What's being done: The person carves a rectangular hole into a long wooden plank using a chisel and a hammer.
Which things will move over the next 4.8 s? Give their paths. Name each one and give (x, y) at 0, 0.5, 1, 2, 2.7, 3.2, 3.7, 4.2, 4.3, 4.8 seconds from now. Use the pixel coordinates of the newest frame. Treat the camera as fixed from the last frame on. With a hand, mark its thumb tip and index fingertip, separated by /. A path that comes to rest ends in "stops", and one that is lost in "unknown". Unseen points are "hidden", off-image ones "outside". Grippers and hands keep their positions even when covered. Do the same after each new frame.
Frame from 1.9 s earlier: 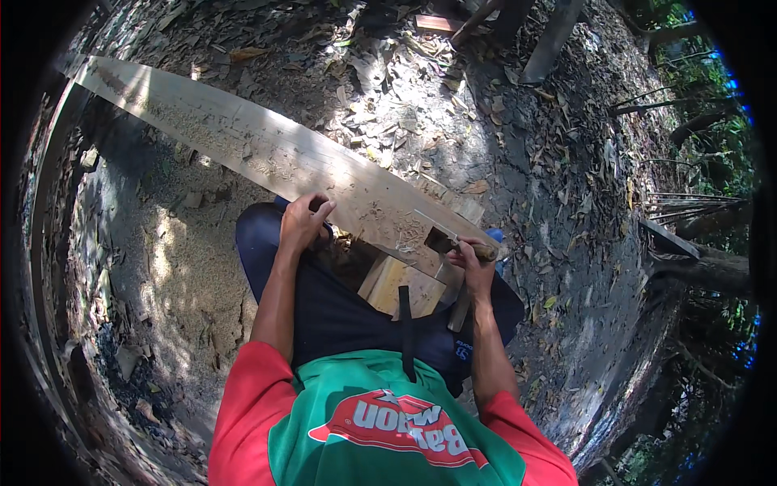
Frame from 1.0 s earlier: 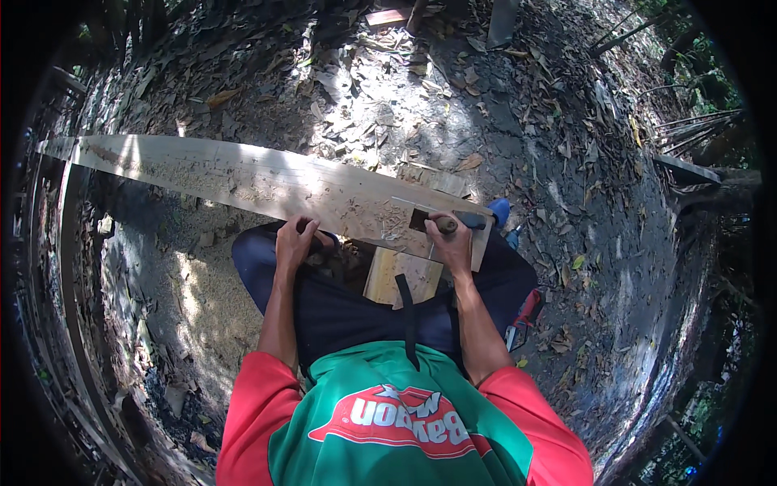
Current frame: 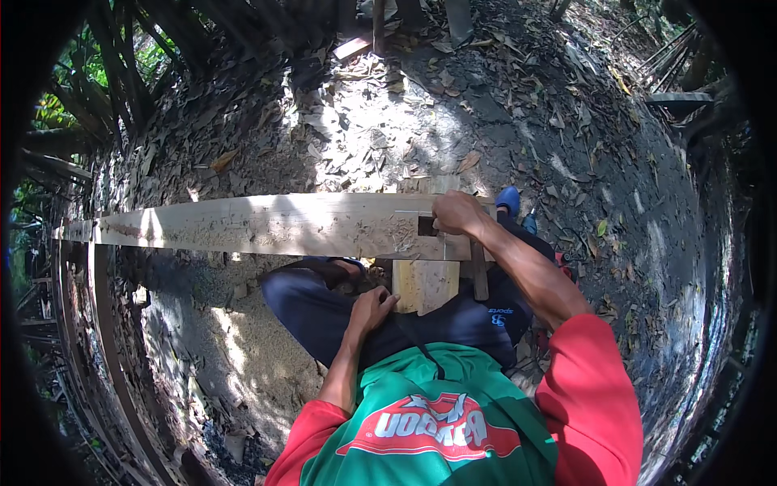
wide-blade chisel with olive-green handle: (437, 224) (424, 225) (442, 227) (442, 227) (448, 229) (460, 231) (470, 226) (492, 234) (489, 239) (449, 232)
left hand: (396, 296)/(387, 300) (394, 291)/(386, 295) (394, 291)/(386, 295) (390, 290)/(383, 294) (390, 286)/(384, 293) (390, 284)/(383, 289) (436, 288)/(426, 261) (439, 275)/(449, 239) (406, 237)/(406, 204) (322, 219)/(297, 211)
right hand: (439, 218)/(439, 216) (436, 219)/(435, 219) (447, 230)/(444, 228) (452, 230)/(453, 232) (459, 237)/(457, 231) (467, 240)/(464, 225) (484, 241)/(483, 223) (505, 251)/(507, 233) (501, 255)/(503, 237) (454, 240)/(454, 235)

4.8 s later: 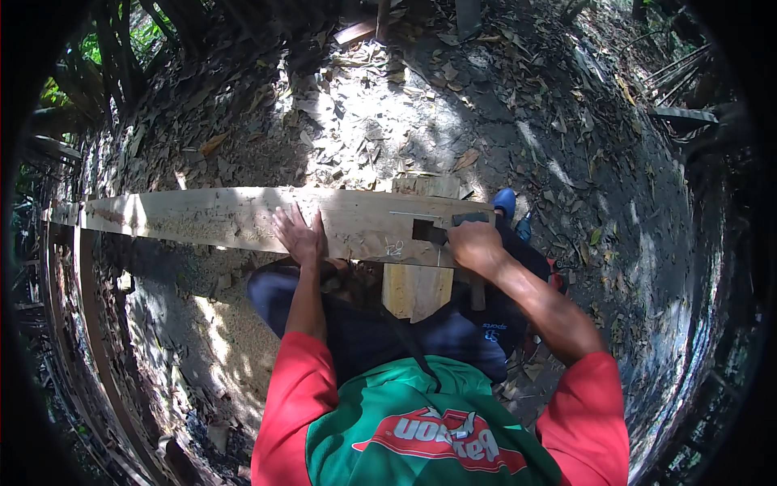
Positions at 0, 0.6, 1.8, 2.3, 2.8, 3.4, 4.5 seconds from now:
wide-blade chisel with olive-green handle: (449, 239) (443, 232) (435, 260) (435, 252) (437, 254) (439, 254) (433, 205)
right hand: (454, 249)/(454, 243) (450, 232)/(455, 231) (430, 275)/(434, 253) (427, 263)/(428, 246) (427, 262)/(427, 245) (433, 263)/(434, 247) (426, 179)/(427, 191)

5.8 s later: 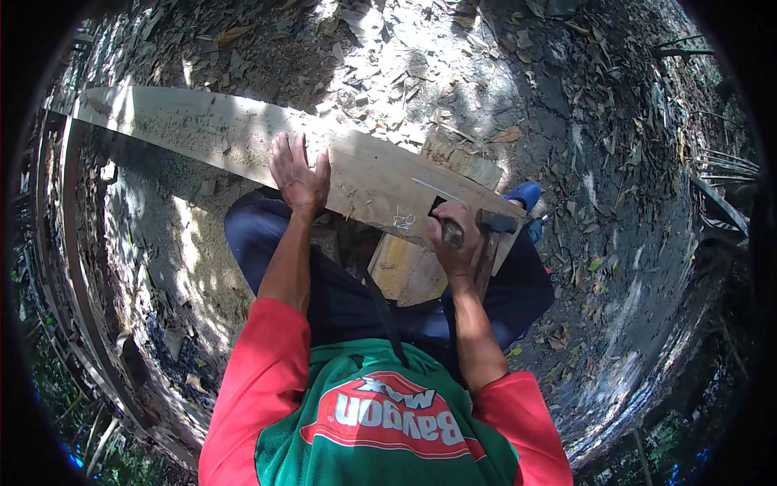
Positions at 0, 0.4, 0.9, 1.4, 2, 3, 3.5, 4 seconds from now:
wide-blade chisel with olive-green handle: (448, 227) (446, 239) (434, 246) (466, 188) (481, 203) (466, 193) (462, 190) (489, 215)
right hand: (435, 218)/(446, 218) (429, 230)/(438, 229) (419, 239)/(429, 240) (468, 161)/(467, 174) (498, 166)/(498, 180) (469, 168)/(472, 176) (466, 160)/(465, 174) (502, 188)/(505, 195)

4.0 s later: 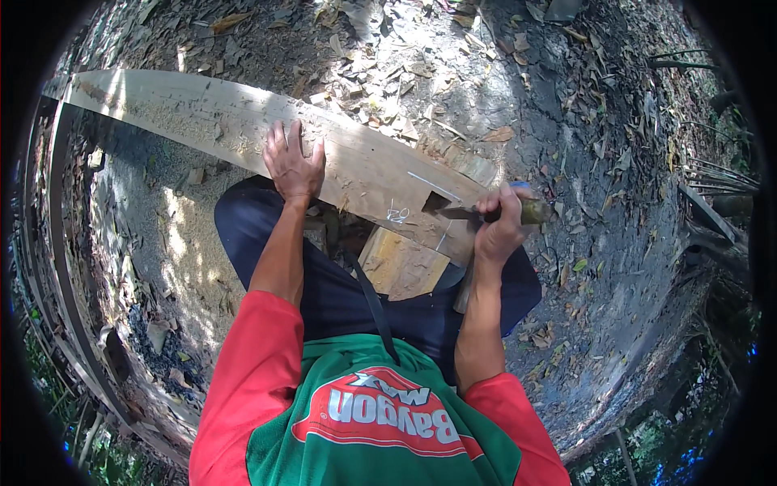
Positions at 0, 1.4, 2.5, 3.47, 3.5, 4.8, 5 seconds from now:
wide-blade chisel with olive-green handle: (488, 213) (463, 185) (448, 236) (461, 187) (466, 188) (493, 221) (472, 198)
right hand: (503, 187)/(505, 194) (475, 151)/(473, 167) (441, 217)/(448, 220) (464, 163)/(467, 174) (466, 161)/(469, 171) (505, 190)/(507, 198) (477, 175)/(480, 184)

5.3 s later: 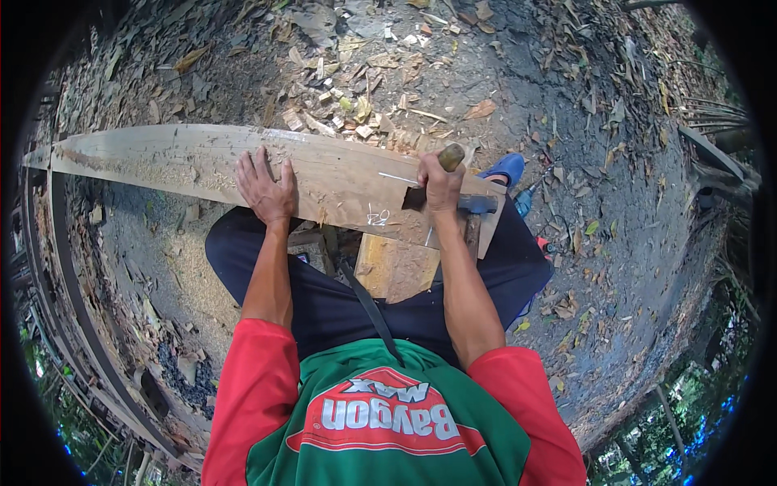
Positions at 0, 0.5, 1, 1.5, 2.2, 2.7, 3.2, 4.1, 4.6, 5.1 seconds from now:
wide-blade chisel with olive-green handle: (433, 179) (450, 184) (430, 177) (441, 176) (416, 232) (417, 235) (438, 205) (457, 183) (439, 178) (437, 181)
right hand: (424, 152)/(427, 167) (452, 154)/(460, 163) (418, 157)/(422, 169) (433, 150)/(439, 162) (397, 223)/(406, 224) (394, 228)/(404, 227) (414, 201)/(425, 200) (455, 154)/(463, 164) (425, 160)/(431, 167) (427, 157)/(432, 167)

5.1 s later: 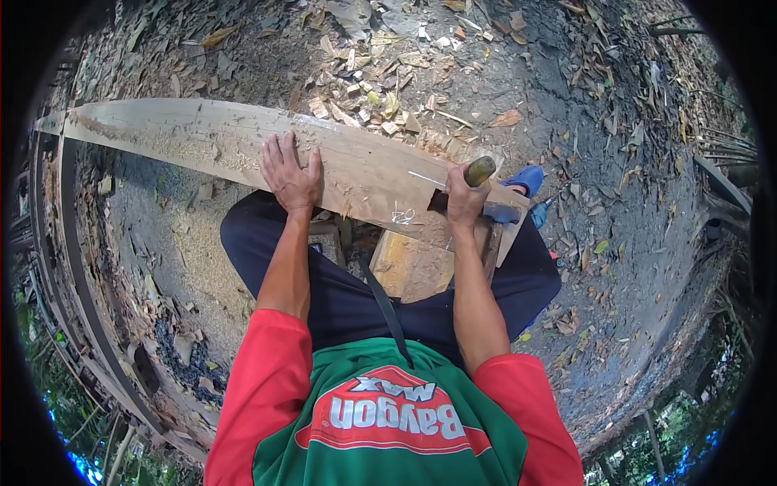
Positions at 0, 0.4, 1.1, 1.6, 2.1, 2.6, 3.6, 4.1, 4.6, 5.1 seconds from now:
wide-blade chisel with olive-green handle: (463, 186) (547, 252) (528, 309) (525, 319) (520, 305) (433, 289) (357, 250) (393, 246) (455, 305) (416, 302)
left hand: (313, 152)/(287, 134) (312, 150)/(287, 132) (374, 216)/(357, 187) (448, 284)/(452, 239) (448, 293)/(456, 253) (438, 302)/(437, 270) (396, 254)/(378, 254) (406, 268)/(402, 230) (446, 331)/(476, 307) (432, 322)/(436, 301)
right hand: (455, 161)/(459, 171) (561, 228)/(562, 240) (562, 298)/(563, 292) (555, 306)/(558, 299) (547, 289)/(549, 278) (426, 295)/(444, 265) (473, 247)/(485, 242) (471, 247)/(484, 240) (468, 239)/(476, 235) (478, 236)/(480, 234)

